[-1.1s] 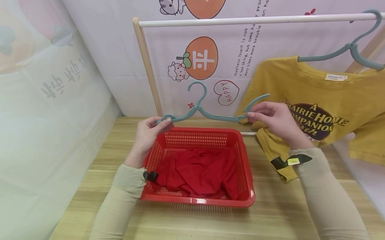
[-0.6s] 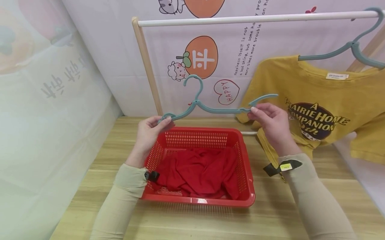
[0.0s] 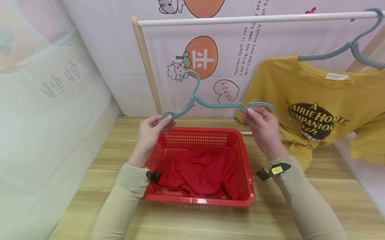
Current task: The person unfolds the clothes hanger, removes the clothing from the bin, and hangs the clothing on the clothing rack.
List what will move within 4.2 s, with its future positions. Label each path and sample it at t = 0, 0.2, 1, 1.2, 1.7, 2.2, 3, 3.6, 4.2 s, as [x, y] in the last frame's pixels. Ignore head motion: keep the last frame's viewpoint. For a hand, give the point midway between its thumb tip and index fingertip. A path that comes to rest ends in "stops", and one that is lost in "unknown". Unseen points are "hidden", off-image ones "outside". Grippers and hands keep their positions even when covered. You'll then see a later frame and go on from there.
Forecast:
teal folding clothes hanger: [194, 98] [194, 98] [196, 103] [197, 103] [199, 105] [199, 106] [197, 111] [198, 112] [203, 108]
left hand: [175, 118] [173, 118] [173, 118] [173, 119] [174, 120] [176, 119] [181, 121] [179, 119] [168, 114]
right hand: [254, 110] [252, 111] [258, 109] [251, 113] [246, 121] [247, 122] [246, 125] [247, 126] [253, 122]

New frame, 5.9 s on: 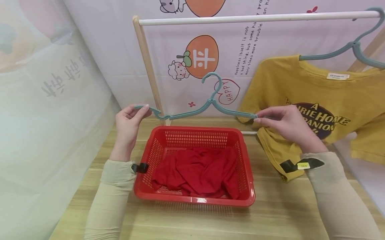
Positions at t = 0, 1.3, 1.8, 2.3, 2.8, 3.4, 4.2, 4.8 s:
teal folding clothes hanger: [211, 101] [228, 101] [235, 109] [239, 111] [251, 108] [252, 107] [251, 110] [255, 107]
left hand: [152, 107] [162, 115] [170, 118] [177, 119] [188, 124] [198, 147] [191, 146] [186, 133]
right hand: [260, 119] [252, 117] [242, 112] [243, 111] [254, 108] [256, 107] [255, 109] [259, 106]

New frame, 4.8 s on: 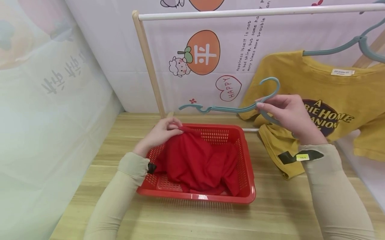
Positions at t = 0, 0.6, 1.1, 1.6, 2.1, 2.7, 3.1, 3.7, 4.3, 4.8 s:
teal folding clothes hanger: [257, 105] [257, 105] [257, 106] [264, 105] [272, 104] [270, 107] [266, 108] [267, 107] [261, 109] [254, 111]
red T-shirt: [199, 163] [202, 167] [202, 167] [199, 160] [198, 152] [198, 151] [198, 152] [197, 152] [197, 153] [199, 156]
left hand: [187, 130] [199, 144] [197, 146] [196, 127] [183, 114] [180, 113] [181, 114] [182, 114] [184, 117] [194, 116]
right hand: [261, 103] [262, 104] [262, 105] [268, 104] [278, 103] [276, 108] [271, 108] [272, 107] [266, 109] [259, 110]

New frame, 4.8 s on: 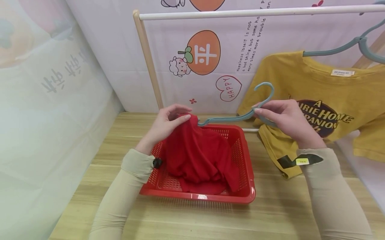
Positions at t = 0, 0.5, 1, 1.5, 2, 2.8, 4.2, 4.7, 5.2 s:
teal folding clothes hanger: [254, 111] [255, 110] [248, 111] [236, 114] [226, 116] [218, 107] [195, 100] [189, 100] [183, 102]
red T-shirt: [199, 155] [200, 157] [201, 157] [202, 157] [204, 156] [200, 151] [199, 147] [201, 144] [201, 144]
left hand: [194, 116] [197, 121] [202, 121] [211, 121] [220, 121] [209, 120] [187, 115] [180, 116] [174, 118]
right hand: [259, 110] [260, 109] [253, 111] [241, 114] [231, 116] [234, 112] [247, 134] [264, 127] [271, 122]

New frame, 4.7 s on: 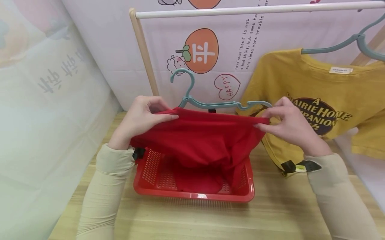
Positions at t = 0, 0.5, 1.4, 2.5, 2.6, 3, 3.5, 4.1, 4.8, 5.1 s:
teal folding clothes hanger: [187, 99] [181, 101] [184, 111] [190, 110] [189, 108] [171, 96] [174, 100] [173, 97] [188, 98] [183, 96]
red T-shirt: [200, 143] [200, 143] [201, 147] [202, 148] [202, 148] [197, 137] [203, 135] [200, 138] stops
left hand: [178, 115] [172, 118] [173, 127] [179, 124] [178, 123] [165, 114] [163, 118] [165, 116] [178, 116] [174, 115]
right hand: [262, 126] [269, 120] [270, 117] [250, 118] [251, 114] [263, 114] [270, 99] [256, 105] [243, 106] [251, 103]

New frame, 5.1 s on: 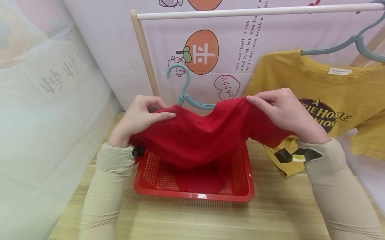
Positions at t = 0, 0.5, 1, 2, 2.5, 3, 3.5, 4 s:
teal folding clothes hanger: [183, 97] [187, 95] [205, 82] [212, 80] [204, 86] [183, 79] [204, 86] [216, 75]
red T-shirt: [203, 139] [203, 139] [206, 133] [210, 132] [209, 136] [209, 129] [208, 136] [213, 129]
left hand: [175, 115] [176, 113] [156, 107] [166, 103] [184, 105] [168, 101] [183, 104] [185, 94]
right hand: [251, 104] [247, 110] [267, 101] [275, 99] [268, 101] [289, 103] [263, 102] [274, 95]

